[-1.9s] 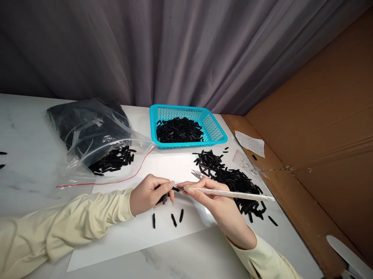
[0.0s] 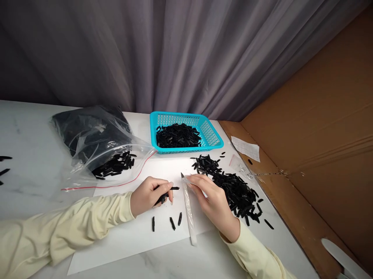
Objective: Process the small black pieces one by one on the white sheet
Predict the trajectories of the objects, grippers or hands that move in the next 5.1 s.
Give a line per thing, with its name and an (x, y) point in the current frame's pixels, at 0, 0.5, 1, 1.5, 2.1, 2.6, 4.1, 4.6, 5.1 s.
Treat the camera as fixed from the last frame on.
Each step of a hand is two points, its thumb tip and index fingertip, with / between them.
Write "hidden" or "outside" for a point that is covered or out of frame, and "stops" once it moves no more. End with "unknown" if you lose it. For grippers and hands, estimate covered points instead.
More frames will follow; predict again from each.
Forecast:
handful of small black pieces: (161, 198) (157, 189) (158, 190) (158, 187) (157, 196) (156, 198) (156, 197) (159, 192) (157, 194)
small black piece: (174, 188) (193, 141) hidden hidden hidden hidden hidden hidden hidden
left hand: (176, 183)/(170, 203) (173, 170)/(168, 192) (174, 170)/(169, 191) (178, 184)/(172, 194) (173, 194)/(182, 188) (173, 195)/(183, 190) (171, 194)/(180, 187) (170, 174)/(176, 173) (174, 183)/(180, 178)
right hand: (192, 185)/(183, 182) (194, 145)/(193, 142) (161, 193)/(162, 192) (183, 188)/(182, 193) (188, 187)/(184, 192) (187, 188)/(182, 195) (190, 187)/(184, 194) (191, 184)/(188, 181) (183, 195)/(173, 193)

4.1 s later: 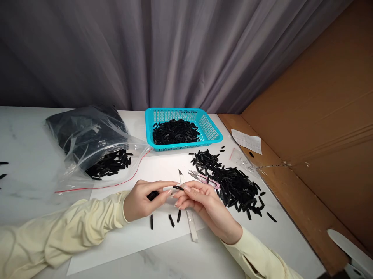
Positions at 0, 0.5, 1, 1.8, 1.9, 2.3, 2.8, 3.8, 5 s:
left hand: (168, 192)/(177, 184) (165, 171)/(173, 170) (171, 180)/(177, 175) (169, 195)/(181, 187) (169, 195)/(181, 186) (170, 194)/(180, 187) (169, 194)/(180, 185) (166, 173)/(173, 168) (167, 178)/(176, 175)
right hand: (186, 184)/(181, 191) (188, 180)/(185, 178) (181, 192)/(170, 191) (183, 190)/(176, 199) (184, 189)/(177, 199) (183, 189)/(176, 200) (183, 189)/(174, 192) (174, 175)/(163, 167) (168, 190)/(165, 193)

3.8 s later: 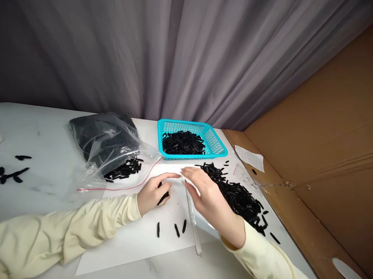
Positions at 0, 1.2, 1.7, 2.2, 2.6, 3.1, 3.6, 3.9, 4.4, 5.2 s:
handful of small black pieces: (163, 195) (166, 199) (163, 199) (163, 201) (163, 204) (164, 202) (163, 202) (163, 201) (163, 199) (161, 190)
small black piece: hidden (174, 197) (185, 196) (188, 198) (184, 203) (186, 198) (186, 198) (185, 197) (187, 195) hidden
small black piece: (184, 226) (184, 226) (184, 226) (184, 226) (184, 226) (184, 226) (184, 226) (184, 226) (184, 226) (185, 215)
left hand: (176, 181)/(181, 177) (177, 185)/(184, 184) (176, 192)/(184, 186) (179, 198)/(185, 190) (179, 203)/(185, 202) (179, 200)/(186, 194) (180, 199)/(188, 195) (179, 199)/(188, 192) (179, 197)/(187, 192) (176, 173)/(178, 182)
right hand: (185, 184)/(175, 175) (178, 198)/(174, 200) (191, 194)/(183, 192) (190, 200)/(189, 193) (188, 200)/(188, 207) (193, 199)/(189, 204) (192, 197)/(185, 197) (193, 199)/(188, 195) (194, 194)/(195, 189) (187, 229)/(178, 221)

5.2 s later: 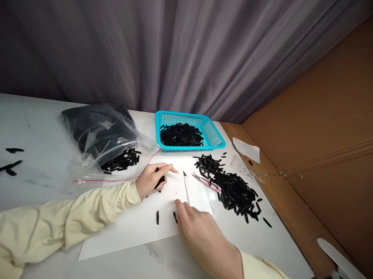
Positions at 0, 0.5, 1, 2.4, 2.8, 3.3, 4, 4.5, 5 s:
handful of small black pieces: (160, 181) (162, 190) (163, 195) (161, 192) (161, 192) (161, 192) (159, 182) (162, 184) (161, 191)
small black piece: (184, 204) (184, 198) (181, 195) (186, 186) (186, 186) (185, 186) hidden hidden hidden
small black piece: hidden hidden hidden hidden hidden hidden hidden (169, 186) (186, 185)
left hand: (175, 165)/(176, 174) (178, 189)/(185, 187) (178, 192)/(189, 188) (176, 188)/(186, 184) (176, 188)/(186, 184) (176, 188)/(187, 183) (173, 165)/(179, 170) (176, 168)/(181, 175) (177, 189)/(185, 183)
right hand: (186, 218)/(176, 210) (187, 197)/(183, 190) (181, 200)/(188, 185) (191, 184)/(184, 188) (192, 182)/(183, 188) (191, 183)/(186, 184) (194, 146)/(193, 140) (175, 185)/(173, 193) (190, 182)/(188, 193)

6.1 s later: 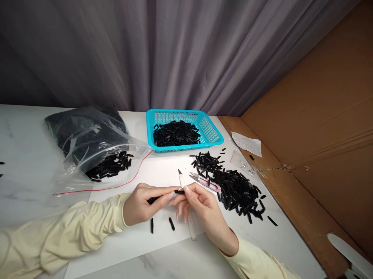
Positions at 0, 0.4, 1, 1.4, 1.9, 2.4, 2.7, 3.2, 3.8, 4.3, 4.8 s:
handful of small black pieces: (153, 200) (153, 199) (153, 199) (153, 198) (153, 198) (153, 191) (156, 189) (154, 196) stops
small black piece: (180, 191) (180, 192) (178, 191) (178, 190) (178, 190) (188, 137) hidden hidden hidden hidden hidden
left hand: (171, 194)/(182, 187) (170, 194)/(182, 187) (171, 193)/(179, 185) (170, 193)/(183, 186) (170, 192)/(180, 185) (167, 186)/(175, 171) (166, 187)/(174, 164) (172, 192)/(180, 179) (172, 191)/(182, 188) (172, 192)/(183, 190) (170, 193)/(182, 181)
right hand: (186, 187)/(182, 197) (186, 187)/(180, 196) (183, 189)/(182, 189) (183, 190)/(185, 186) (183, 191)/(184, 186) (189, 142)/(191, 136) (161, 178)/(160, 181) (180, 186)/(182, 193) (185, 185)/(180, 196) (184, 188)/(178, 193) (182, 191)/(183, 186)

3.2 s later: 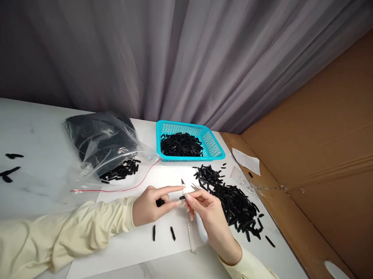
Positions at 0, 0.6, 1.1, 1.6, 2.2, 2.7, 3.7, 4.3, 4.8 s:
left hand: (177, 201)/(185, 188) (177, 199)/(187, 198) (177, 200)/(187, 199) (176, 201)/(187, 191) (177, 201)/(187, 197) (175, 199)/(185, 197) (178, 185)/(179, 210) (174, 173)/(183, 184) (179, 184)/(188, 192)
right hand: (187, 195)/(187, 202) (191, 195)/(185, 205) (190, 198)/(184, 202) (188, 200)/(188, 195) (187, 202)/(189, 196) (187, 201)/(189, 197) (221, 189)/(221, 187) (164, 204)/(162, 195) (177, 205)/(178, 202)

